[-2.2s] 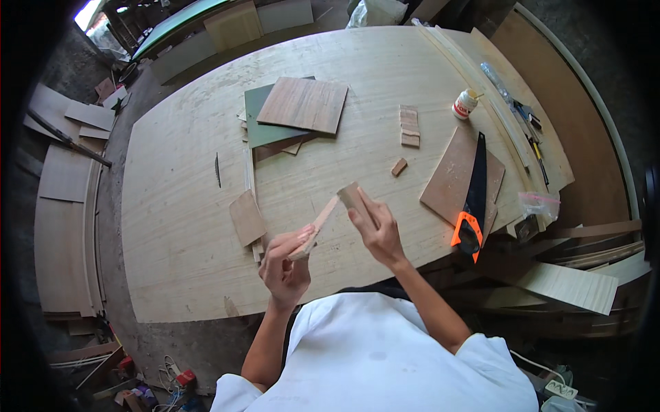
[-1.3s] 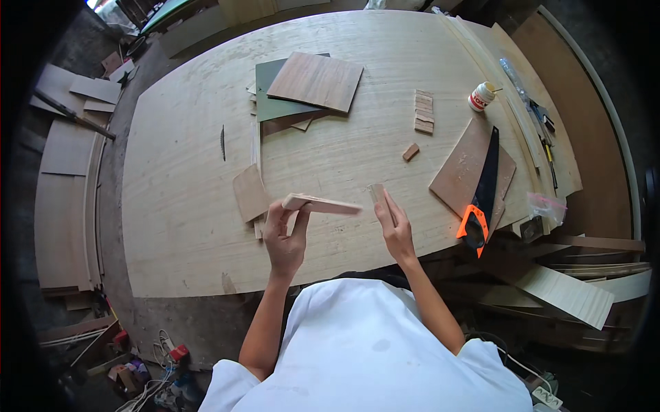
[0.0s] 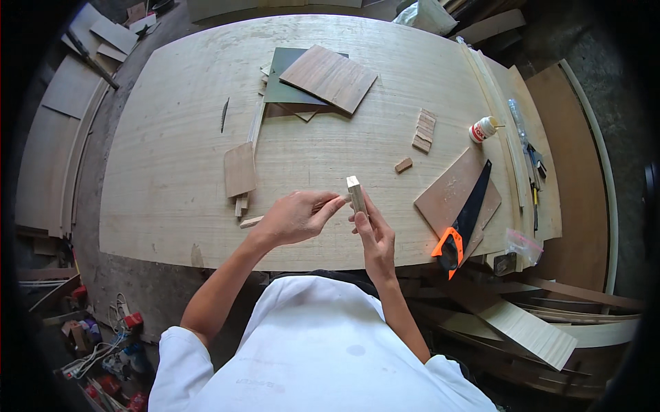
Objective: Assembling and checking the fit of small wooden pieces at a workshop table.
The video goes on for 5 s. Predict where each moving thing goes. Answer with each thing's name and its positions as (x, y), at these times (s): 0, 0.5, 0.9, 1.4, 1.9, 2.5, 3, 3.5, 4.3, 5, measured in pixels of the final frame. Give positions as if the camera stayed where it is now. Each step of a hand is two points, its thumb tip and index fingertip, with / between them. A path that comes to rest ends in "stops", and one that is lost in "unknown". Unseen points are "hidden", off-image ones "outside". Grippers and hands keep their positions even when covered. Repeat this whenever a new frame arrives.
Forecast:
long thin plywood strip: (299, 211) (298, 211) (297, 210) (289, 187) (312, 176) (297, 175) (298, 174) (320, 185) (299, 238) (309, 221)
square wooden sanding block: (358, 200) (358, 194) (356, 192) (356, 209) (368, 206) (357, 193) (362, 188) (375, 192) (341, 215) (345, 205)
left hand: (337, 204)/(339, 203) (340, 203)/(342, 206) (340, 203)/(340, 204) (297, 149)/(307, 154) (271, 170)/(259, 159) (284, 172)/(254, 166) (285, 170)/(255, 167) (284, 187)/(280, 186) (317, 213)/(321, 233) (331, 207)/(314, 229)
right hand: (356, 213)/(358, 190) (358, 208)/(361, 187) (355, 206)/(360, 184) (372, 206)/(350, 201) (379, 207)/(363, 196) (358, 199)/(361, 181) (361, 192)/(363, 175) (386, 192)/(369, 185) (344, 222)/(341, 205) (345, 218)/(347, 196)

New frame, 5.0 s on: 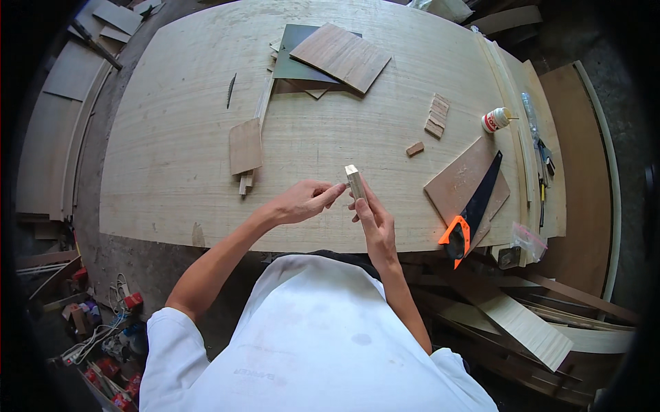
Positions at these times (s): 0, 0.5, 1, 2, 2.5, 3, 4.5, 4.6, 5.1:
long thin plywood strip: (318, 201) (325, 198) (319, 198) (346, 171) (337, 166) (341, 161) (316, 171) (323, 164) (339, 154)
square wooden sanding block: (356, 186) (362, 185) (372, 181) (369, 180) (357, 171) (363, 164) (340, 173) (345, 169) (363, 164)
left hand: (342, 187)/(322, 210) (349, 189)/(330, 209) (351, 174)/(345, 196) (335, 184)/(337, 160) (332, 181)/(327, 155) (328, 178)/(324, 153) (324, 181)/(319, 157) (319, 178)/(310, 153) (327, 174)/(315, 149)
right hand: (357, 199)/(358, 177) (362, 196)/(364, 176) (373, 188)/(373, 173) (361, 189)/(379, 170) (352, 181)/(371, 159) (353, 175)/(372, 155) (335, 189)/(356, 158) (338, 186)/(360, 156) (348, 174)/(369, 152)

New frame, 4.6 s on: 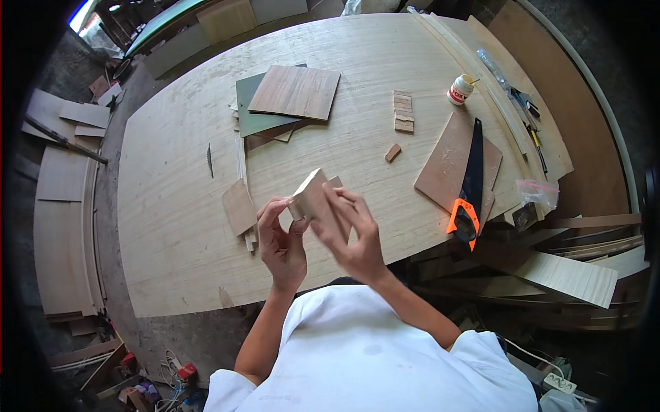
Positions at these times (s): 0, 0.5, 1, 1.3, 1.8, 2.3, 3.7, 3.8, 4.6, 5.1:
long thin plywood strip: (298, 208) (307, 196) (308, 191) (293, 202) (304, 202) (307, 198) (308, 211) (305, 210) (308, 201) (305, 200)
square wooden sanding block: (321, 205) (338, 193) (345, 190) (320, 207) (336, 192) (342, 187) (324, 196) (321, 195) (330, 193) (323, 198)
left hand: (301, 220)/(283, 204) (305, 216)/(284, 200) (303, 214)/(280, 197) (299, 216)/(278, 200) (301, 222)/(280, 206) (302, 220)/(280, 204) (311, 227)/(299, 204) (310, 227)/(295, 204) (289, 217)/(285, 201) (287, 216)/(283, 199)
right hand: (318, 223)/(331, 188) (326, 208)/(341, 179) (337, 200)/(348, 180) (321, 225)/(331, 189) (329, 211)/(339, 182) (331, 201)/(343, 175) (314, 218)/(330, 180) (312, 219)/(330, 178) (324, 197)/(334, 178) (319, 207)/(331, 186)

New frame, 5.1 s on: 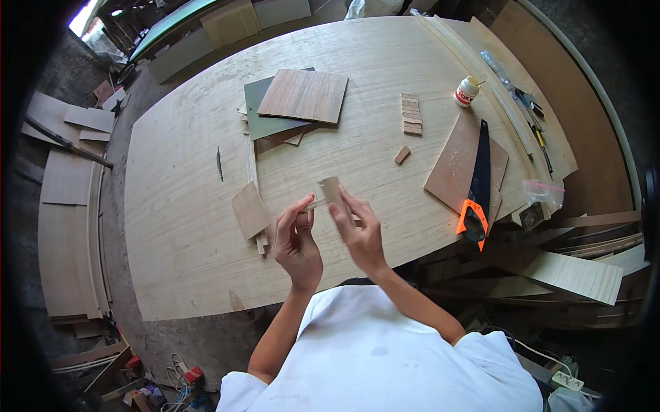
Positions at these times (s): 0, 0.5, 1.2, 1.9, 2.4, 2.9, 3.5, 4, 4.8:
long thin plywood strip: (319, 203) (301, 218) (337, 212) (333, 227) (328, 234) (319, 229) (325, 223) (309, 230) (301, 228)
square wooden sanding block: (336, 201) (321, 210) (350, 216) (349, 229) (346, 235) (345, 234) (358, 214) (329, 216) (326, 215)
left hand: (301, 219)/(297, 202) (295, 223)/(293, 209) (329, 216)/(328, 203) (322, 233)/(324, 224) (329, 242)/(323, 226) (327, 241)/(309, 229) (322, 253)/(298, 232) (316, 247)/(295, 224) (301, 242)/(283, 222)
right hand: (333, 210)/(343, 189) (324, 222)/(337, 189) (348, 221)/(353, 214) (345, 234)/(350, 222) (343, 244)/(346, 226) (343, 246)/(348, 219) (350, 230)/(357, 202) (323, 240)/(334, 200) (322, 246)/(327, 203)

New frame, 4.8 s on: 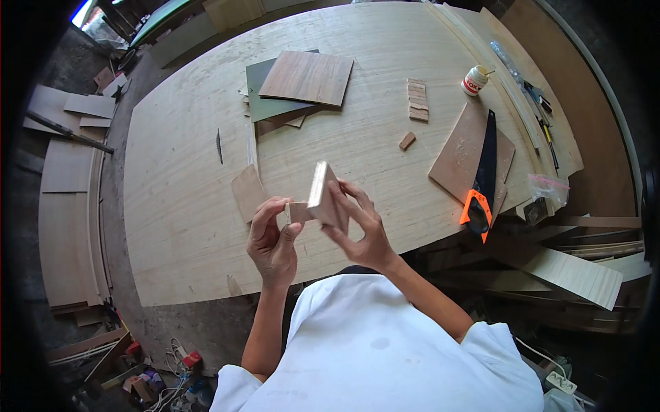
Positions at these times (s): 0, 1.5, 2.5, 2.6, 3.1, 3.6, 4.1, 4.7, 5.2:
long thin plywood strip: (301, 211) (310, 206) (319, 210) (329, 206) (354, 192) (362, 189) (361, 186) (394, 165) (393, 160)
square wooden sanding block: (328, 199) (336, 214) (366, 204) (384, 203) (392, 194) (402, 196) stops
small rectangular wood piece: (407, 141) (407, 141) (407, 141) (407, 141) (407, 141) (407, 141) (399, 148) (417, 146) (426, 142)
left hand: (301, 226)/(283, 204) (299, 218)/(293, 206) (289, 181)/(289, 176) (298, 181)/(300, 177) (329, 162)/(337, 162) (364, 153)/(363, 153) (360, 152)/(360, 149) (380, 142)/(384, 128) (385, 146)/(384, 123)
right hand: (322, 230)/(330, 186) (328, 232)/(335, 195) (374, 215)/(362, 180) (390, 218)/(372, 186) (383, 211)/(395, 181) (404, 165)/(411, 145) (403, 157)/(402, 146) (412, 161)/(423, 130) (416, 159)/(430, 126)

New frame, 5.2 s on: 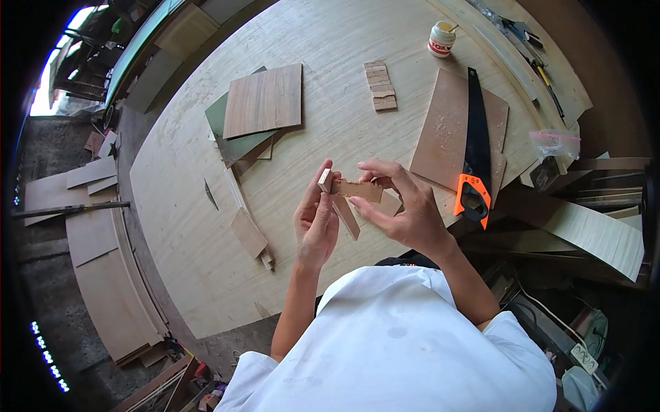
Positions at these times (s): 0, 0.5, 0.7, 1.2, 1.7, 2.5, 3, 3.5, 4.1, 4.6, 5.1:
long thin plywood strip: (340, 205) (326, 191) (323, 190) (327, 188) (338, 200) (345, 215) (340, 209) (349, 209) (354, 192) (347, 180) (345, 184)
small rectangular wood piece: (359, 191) (352, 189) (352, 192) (355, 192) (358, 192) (368, 180) (366, 173) (370, 166) (372, 167) (366, 162) (363, 156)
left hand: (326, 197)/(323, 163) (324, 201)/(317, 165) (322, 201)/(316, 168) (326, 201)/(320, 169) (328, 199)/(324, 168) (339, 194)/(335, 173) (338, 191)/(335, 166) (340, 197)/(337, 167) (348, 195)/(339, 160) (342, 190)/(333, 152) (340, 191)/(329, 157)
right hand: (358, 204)/(363, 165) (352, 207)/(356, 164) (349, 210)/(354, 168) (351, 211)/(361, 171) (353, 209)/(364, 168) (367, 194)/(378, 156) (364, 185)/(375, 152) (368, 178)/(378, 142) (368, 181)/(382, 139) (361, 177)/(376, 133) (361, 171)/(373, 131)

